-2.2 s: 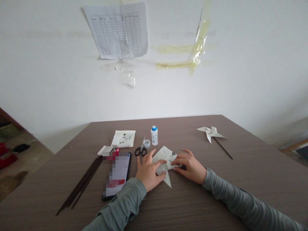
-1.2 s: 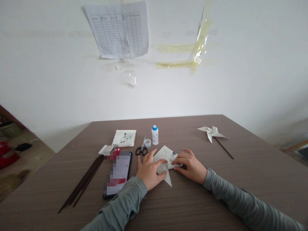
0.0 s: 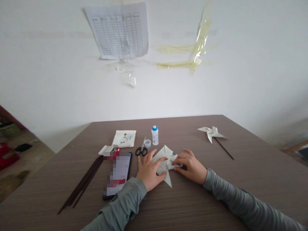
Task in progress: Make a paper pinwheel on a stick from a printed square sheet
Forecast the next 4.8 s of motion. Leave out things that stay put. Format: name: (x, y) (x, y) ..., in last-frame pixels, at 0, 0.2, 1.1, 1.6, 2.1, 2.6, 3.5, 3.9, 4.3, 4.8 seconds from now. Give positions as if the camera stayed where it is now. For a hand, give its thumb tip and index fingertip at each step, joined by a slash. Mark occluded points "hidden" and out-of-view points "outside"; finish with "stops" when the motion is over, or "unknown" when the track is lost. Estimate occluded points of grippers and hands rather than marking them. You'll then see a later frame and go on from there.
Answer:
right hand: (173, 167)/(170, 168) (173, 167)/(169, 168) (173, 167)/(170, 167) (173, 167)/(170, 168) (172, 167)/(171, 170) (173, 167)/(173, 171) (170, 162)/(166, 164) (172, 161)/(169, 165) (173, 157)/(170, 162) (172, 160)/(170, 164)

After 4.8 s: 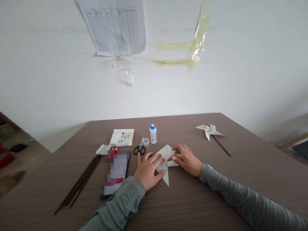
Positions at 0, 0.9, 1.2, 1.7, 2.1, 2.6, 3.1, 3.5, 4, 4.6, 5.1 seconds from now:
left hand: (162, 172)/(165, 161) (162, 172)/(165, 161) (162, 172)/(165, 160) (154, 165)/(161, 154) (162, 166)/(163, 157) (163, 172)/(165, 160) (163, 173)/(166, 166) (163, 173)/(165, 166) (162, 174)/(165, 166) (163, 176)/(164, 163) (159, 171)/(158, 158)
right hand: (170, 158)/(168, 162) (170, 156)/(167, 160) (170, 156)/(168, 162) (171, 159)/(170, 163) (171, 165)/(168, 163) (172, 164)/(165, 165) (171, 163)/(167, 163) (171, 166)/(165, 166) (172, 165)/(168, 165) (172, 166)/(172, 164) (173, 163)/(169, 158)

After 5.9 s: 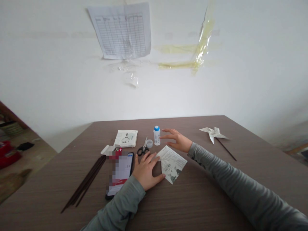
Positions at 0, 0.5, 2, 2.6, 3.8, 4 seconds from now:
white glue bottle with blue tip: (157, 135) (157, 136) (180, 144) (177, 147) (173, 151) (176, 147)
right hand: (164, 143)/(158, 139) (159, 142)/(150, 138) (170, 147)/(174, 150) (170, 153)/(173, 152) (169, 158)/(171, 155) (169, 154)/(172, 152)

